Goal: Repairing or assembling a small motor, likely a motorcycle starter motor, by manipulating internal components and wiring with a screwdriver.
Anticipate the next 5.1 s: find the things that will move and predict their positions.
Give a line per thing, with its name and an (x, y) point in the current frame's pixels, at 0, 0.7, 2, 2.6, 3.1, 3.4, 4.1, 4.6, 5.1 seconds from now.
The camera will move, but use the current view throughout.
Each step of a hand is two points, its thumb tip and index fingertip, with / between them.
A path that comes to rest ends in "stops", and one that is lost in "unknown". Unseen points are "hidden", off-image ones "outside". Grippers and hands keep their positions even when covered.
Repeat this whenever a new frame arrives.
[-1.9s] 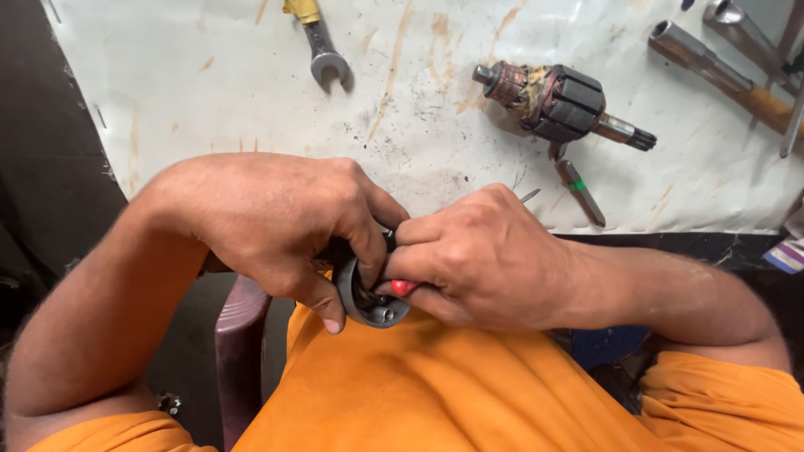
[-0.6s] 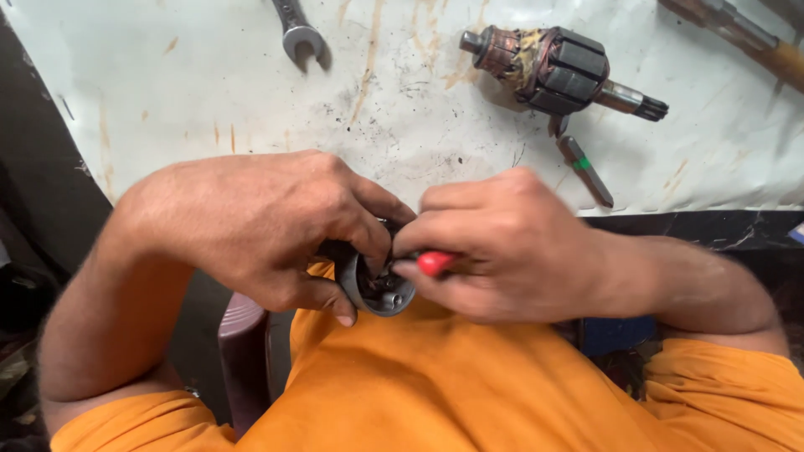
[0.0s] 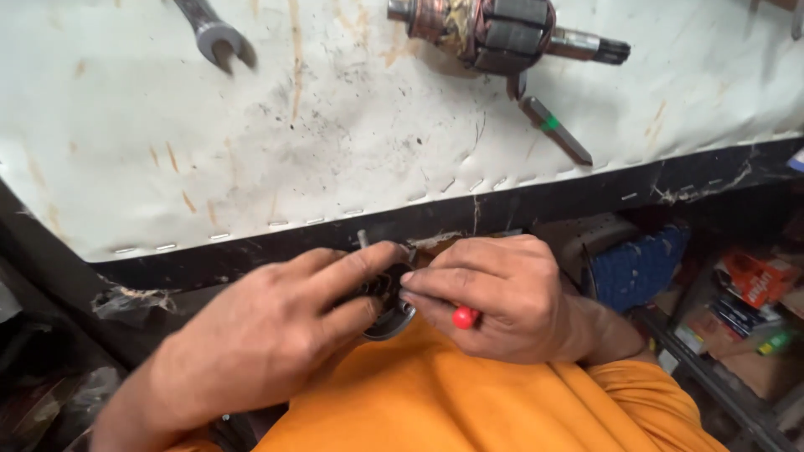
gray metal motor end cap: (382, 303) (387, 297) (387, 292) (380, 281) (375, 247) (377, 238) (378, 229) (385, 246) (369, 248)
red-handled flat screwdriver: (471, 306) (459, 339) (472, 307) (621, 388) (450, 271) (456, 261) (446, 287) (532, 317) (485, 287)
left hand: (343, 340)/(364, 303) (359, 347)/(365, 319) (373, 332)/(384, 299) (349, 282)/(361, 274) (361, 270)/(356, 266) (355, 266)/(351, 266) (365, 260)/(351, 265) (356, 260)/(360, 252) (360, 263)/(361, 246)
right hand: (410, 296)/(414, 278) (410, 321)/(418, 312) (412, 306)/(427, 293) (574, 372)/(572, 351) (401, 259)/(416, 245) (397, 257)/(412, 250) (410, 262)/(405, 247) (572, 364)/(537, 291) (477, 329)/(479, 270)

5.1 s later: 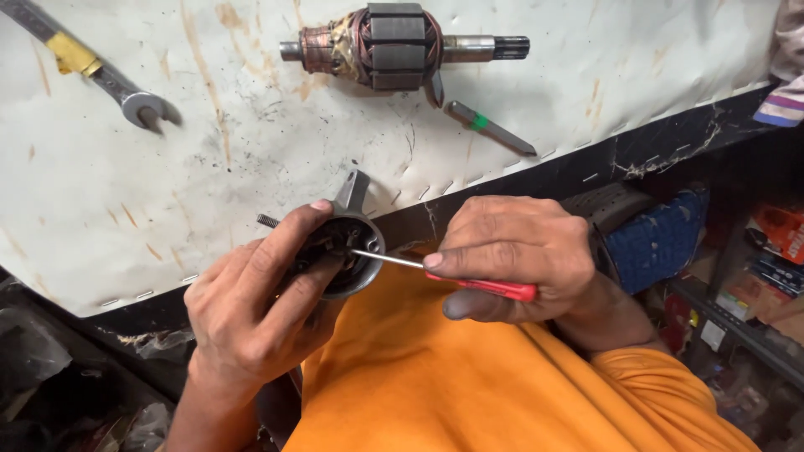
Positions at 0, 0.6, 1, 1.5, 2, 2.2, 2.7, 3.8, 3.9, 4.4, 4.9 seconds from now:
gray metal motor end cap: (339, 254) (348, 251) (347, 247) (345, 248) (346, 246) (346, 245) (346, 244) (334, 280) (320, 275) (292, 261) (304, 262)
red-handled flat screwdriver: (442, 271) (428, 282) (423, 279) (445, 281) (431, 287) (425, 285) (422, 283) (492, 248) (500, 236) (452, 248) (416, 216)
left hand: (335, 270)/(329, 253) (334, 278)/(334, 254) (336, 273)/(331, 253) (333, 277)/(333, 254) (333, 273)/(333, 251) (335, 272)/(333, 250) (333, 274)/(333, 250) (340, 350)/(322, 297) (325, 353)/(318, 289) (250, 337)/(303, 279) (256, 311)/(301, 283)
right hand: (440, 313)/(434, 256) (409, 308)/(413, 266) (401, 299)/(412, 263) (422, 314)/(440, 270) (411, 320)/(420, 274) (403, 322)/(412, 277) (400, 316)/(409, 274) (414, 245)/(407, 223) (421, 235)/(416, 215) (481, 280)/(438, 233) (431, 237)/(418, 203)

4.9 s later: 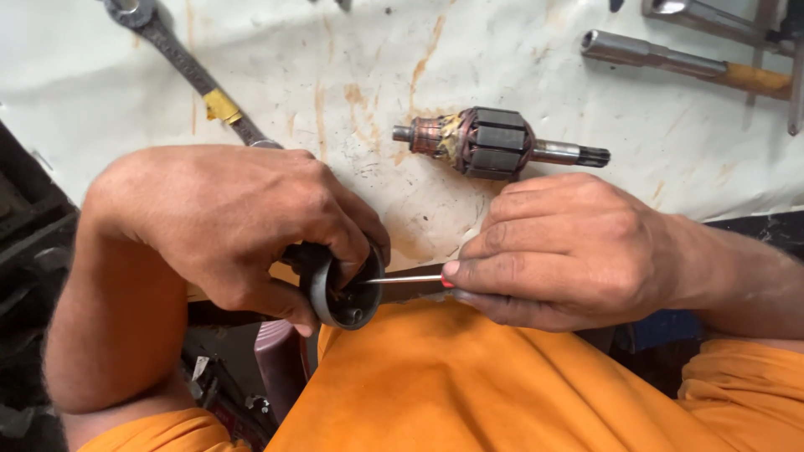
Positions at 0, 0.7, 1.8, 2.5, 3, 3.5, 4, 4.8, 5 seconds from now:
gray metal motor end cap: (340, 284) (328, 280) (340, 266) (348, 258) (348, 260) (359, 257) (361, 252) (369, 248) (368, 248)
red-handled flat screwdriver: (452, 279) (449, 289) (520, 312) (418, 277) (423, 292) (418, 286) (430, 285) (423, 278) (431, 278)
left hand: (293, 322)/(335, 302) (288, 331)/(335, 298) (297, 334)/(345, 264) (309, 316)/(351, 264) (314, 316)/(352, 260) (326, 313)/(365, 270) (318, 299)/(373, 255) (328, 298)/(372, 249) (332, 297)/(373, 248)
right hand: (462, 299)/(458, 270) (444, 295)/(459, 282) (449, 299)/(471, 277) (383, 261)/(375, 234) (384, 263)/(369, 244) (385, 256)/(391, 246) (404, 257)/(385, 240) stops

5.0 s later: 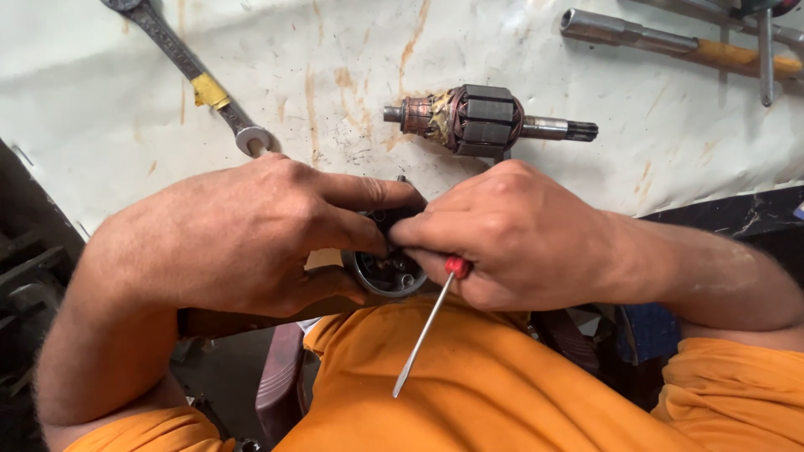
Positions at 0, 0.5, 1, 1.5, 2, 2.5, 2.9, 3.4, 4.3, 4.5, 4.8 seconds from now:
gray metal motor end cap: (386, 254) (390, 257) (417, 291) (412, 288) (411, 286) (410, 289) (402, 277) stops
red-handled flat screwdriver: (450, 279) (519, 259) (533, 331) (497, 341) (487, 328) (512, 346) (435, 306) (430, 324) (486, 320) (483, 310) (477, 303)
left hand: (353, 304)/(391, 254) (344, 309)/(380, 257) (381, 327)/(407, 287) (376, 325)/(393, 294) (379, 319)/(394, 294) (380, 320)/(398, 290) (377, 318)/(387, 293) (372, 316)/(386, 292) (373, 306)/(389, 278) (373, 304)/(389, 278) (372, 301)/(393, 270)
right hand: (427, 260)/(406, 244) (514, 276)/(501, 223) (523, 340)/(528, 324) (489, 345)/(496, 334) (482, 334)/(481, 322) (463, 330)/(494, 312) (417, 296)/(430, 278) (421, 285)/(435, 279) (482, 315)/(484, 302) (473, 304)/(481, 298) (467, 296)/(476, 293)

